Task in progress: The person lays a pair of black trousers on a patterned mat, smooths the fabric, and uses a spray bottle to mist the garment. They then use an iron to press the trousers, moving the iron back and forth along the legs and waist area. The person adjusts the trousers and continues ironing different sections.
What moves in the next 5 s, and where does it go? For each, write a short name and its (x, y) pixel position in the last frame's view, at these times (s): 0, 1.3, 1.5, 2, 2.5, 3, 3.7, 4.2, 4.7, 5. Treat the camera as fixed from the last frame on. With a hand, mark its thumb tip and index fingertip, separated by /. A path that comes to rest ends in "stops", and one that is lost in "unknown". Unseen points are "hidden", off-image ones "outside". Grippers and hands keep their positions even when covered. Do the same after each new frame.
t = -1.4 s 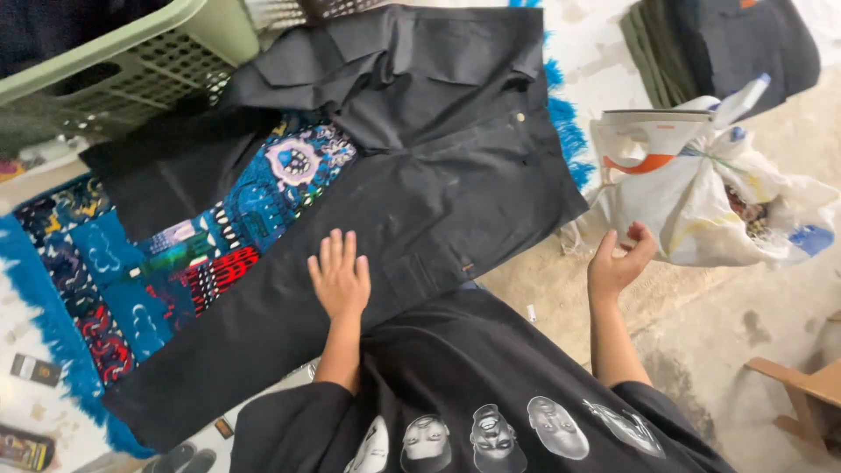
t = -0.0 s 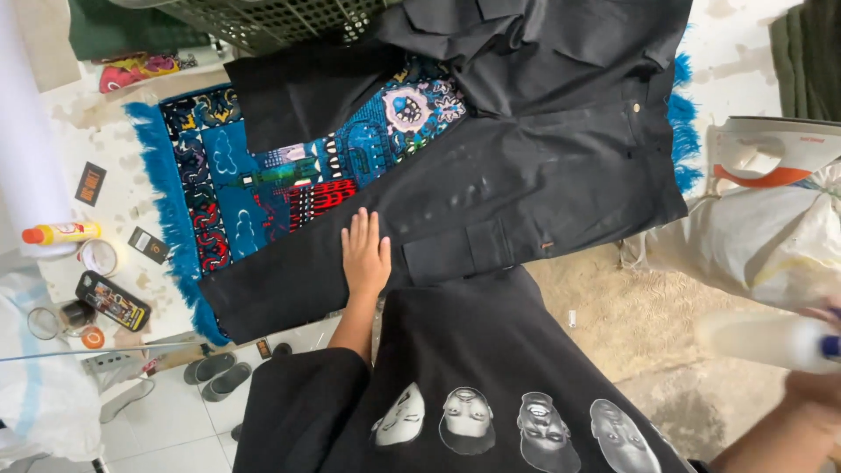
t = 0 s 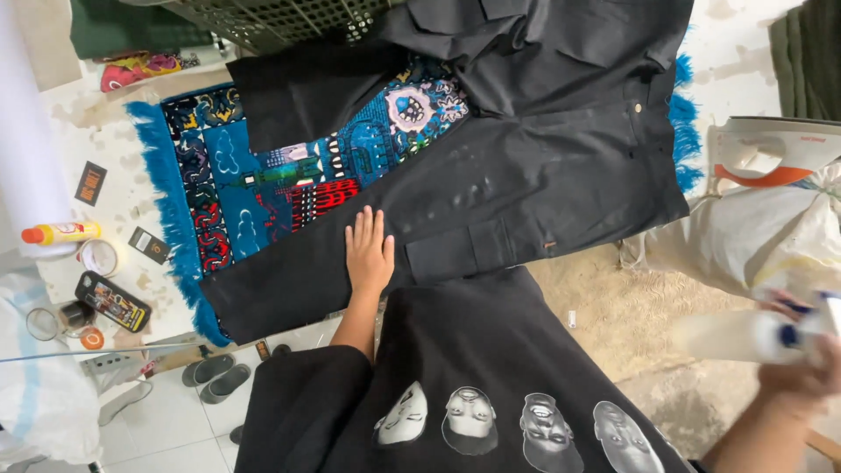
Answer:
white spray bottle with blue nozzle: (749, 336) (444, 322) (469, 317) (426, 317) (453, 307) (440, 302) (780, 236) outside outside outside
left hand: (387, 236)/(375, 211) (243, 296)/(215, 333) (244, 309)/(220, 325) (222, 317)/(220, 318) (245, 319)/(232, 323) (331, 280)/(302, 254) (417, 249)/(391, 227) (508, 252)/(508, 222) (525, 249)/(526, 224) (513, 234)/(500, 210)
right hand: (794, 320)/(808, 284) (451, 304)/(455, 297) (484, 295)/(486, 290) (424, 309)/(426, 297) (459, 280)/(462, 281) (433, 312)/(441, 287) (809, 237)/(829, 220) outside outside (734, 158)/(755, 164)

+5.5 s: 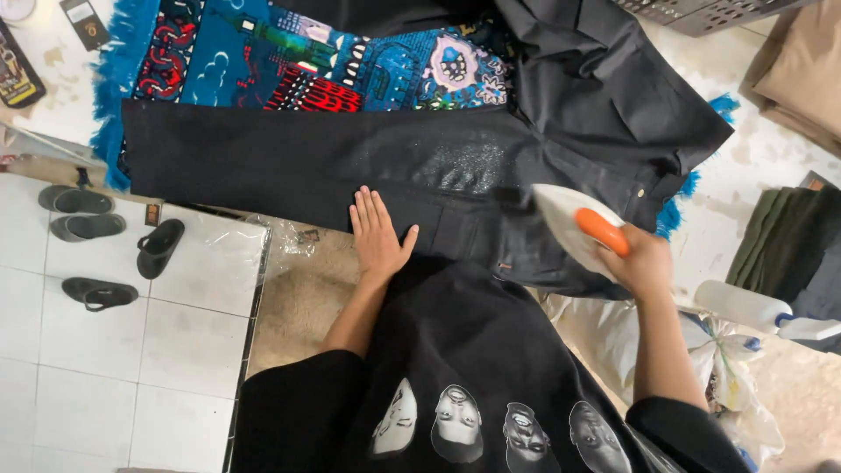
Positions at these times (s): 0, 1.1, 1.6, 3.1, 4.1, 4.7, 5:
white iron with orange handle: (587, 230) (481, 190) (476, 186) (477, 175) (480, 178) (474, 154) (471, 157)
left hand: (417, 228)/(374, 193) (396, 225)/(359, 191) (397, 224)/(357, 191) (393, 227)/(358, 194) (378, 213)/(345, 188) (371, 213)/(332, 187) (333, 248)/(295, 236)
right hand: (597, 247)/(617, 242) (487, 197)/(484, 185) (485, 193)/(484, 184) (482, 177)/(480, 168) (487, 185)/(491, 175) (485, 161)/(493, 153) (484, 155)/(484, 151)

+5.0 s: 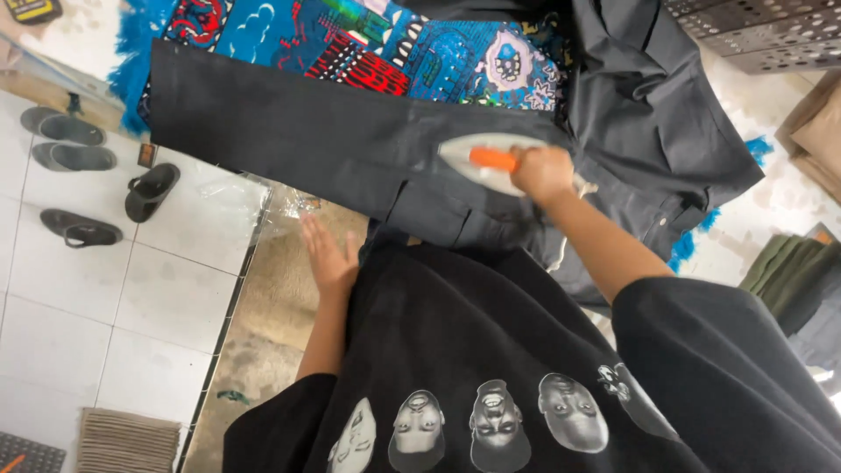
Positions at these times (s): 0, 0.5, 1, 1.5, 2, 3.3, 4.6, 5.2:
black cargo trousers: (557, 134) (557, 134) (557, 134) (547, 151) (542, 155) (552, 154) stops
white iron with orange handle: (499, 162) (510, 186) (485, 167) (457, 150) (372, 140) (470, 154) (500, 189) (496, 176)
left hand: (352, 234)/(313, 216) (315, 320)/(287, 327) (232, 131)/(196, 102) (196, 72)/(159, 56) (196, 60)/(178, 54) (257, 121)/(227, 70) (223, 106)/(216, 73) (214, 92)/(176, 52)
right hand: (517, 164)/(517, 160) (529, 193)/(527, 188) (499, 181)/(500, 171) (471, 168)/(475, 155) (385, 152)/(383, 150) (493, 162)/(488, 163) (510, 205)/(513, 198) (509, 190)/(510, 184)

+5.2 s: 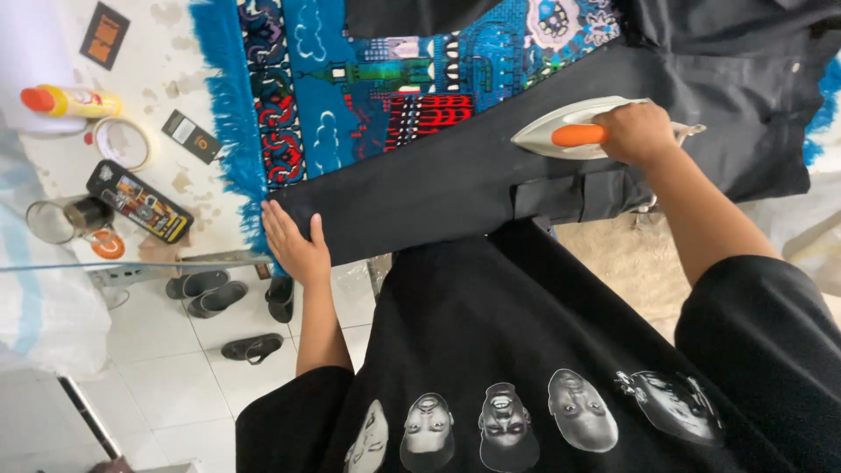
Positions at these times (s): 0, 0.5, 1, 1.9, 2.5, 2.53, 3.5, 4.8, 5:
white iron with orange handle: (585, 131) (369, 182) (364, 192) (411, 173) (368, 198) (374, 198) (349, 222) (491, 123) (573, 83)
left hand: (314, 214)/(273, 202) (280, 210)/(265, 206) (311, 250)/(283, 249) (302, 242)/(301, 256) (305, 237)/(299, 239) (305, 237)/(299, 239) (293, 238)/(301, 247) (298, 242)/(290, 244) (297, 240)/(289, 242)
right hand: (607, 137)/(603, 131) (385, 191)/(382, 185) (377, 200)/(375, 185) (425, 182)/(426, 167) (384, 210)/(385, 193) (388, 211)/(388, 194) (354, 238)/(364, 221) (501, 126)/(512, 111) (585, 85)/(594, 70)

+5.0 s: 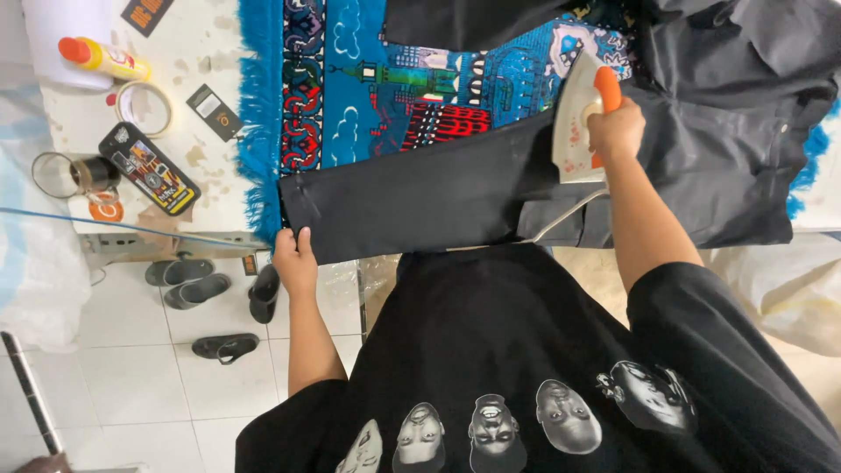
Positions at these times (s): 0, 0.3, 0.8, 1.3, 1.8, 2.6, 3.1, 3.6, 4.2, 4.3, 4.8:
black cargo trousers: (657, 118) (641, 123) (628, 121) (630, 124) (627, 124) (604, 136) (590, 128) (625, 117) (664, 121) (674, 115) (630, 123)
white iron with orange handle: (586, 116) (524, 145) (545, 131) (538, 144) (409, 184) (324, 192) (319, 215) (376, 176) (613, 124) (629, 127) (817, 237)
left hand: (303, 228)/(295, 230) (302, 229)/(293, 232) (297, 230)/(287, 235) (296, 234)/(282, 234) (316, 255)/(289, 249) (310, 256)/(309, 255) (286, 257)/(307, 256) (314, 246)/(310, 247) (323, 243)/(297, 251) (376, 235)/(340, 248) (459, 240)/(448, 230)
right hand: (598, 118)/(607, 107) (521, 156)/(524, 143) (544, 145)/(553, 131) (523, 161)/(525, 151) (391, 210)/(402, 186) (316, 227)/(320, 216) (320, 247)/(331, 230) (376, 197)/(391, 178) (611, 122)/(617, 112) (624, 126)/(628, 115) (790, 230)/(804, 245)

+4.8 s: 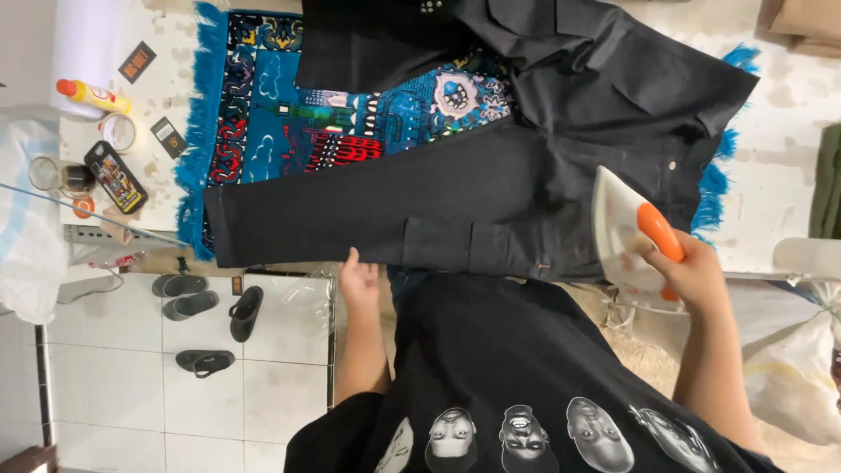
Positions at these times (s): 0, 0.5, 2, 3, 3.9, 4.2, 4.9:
white iron with orange handle: (637, 243) (795, 231) (798, 259) (790, 261) stops
left hand: (353, 247)/(351, 240) (384, 239)/(386, 230) (213, 265)/(226, 245) (196, 223)/(201, 204) (372, 197)/(357, 170) (518, 243)/(536, 223) (555, 209)/(561, 181)
right hand: (641, 245)/(660, 262) (778, 251)/(796, 253) (755, 267)/(779, 263) (626, 265)/(631, 260) (533, 223)/(559, 203) (538, 226)/(562, 203) (612, 204)/(629, 179)

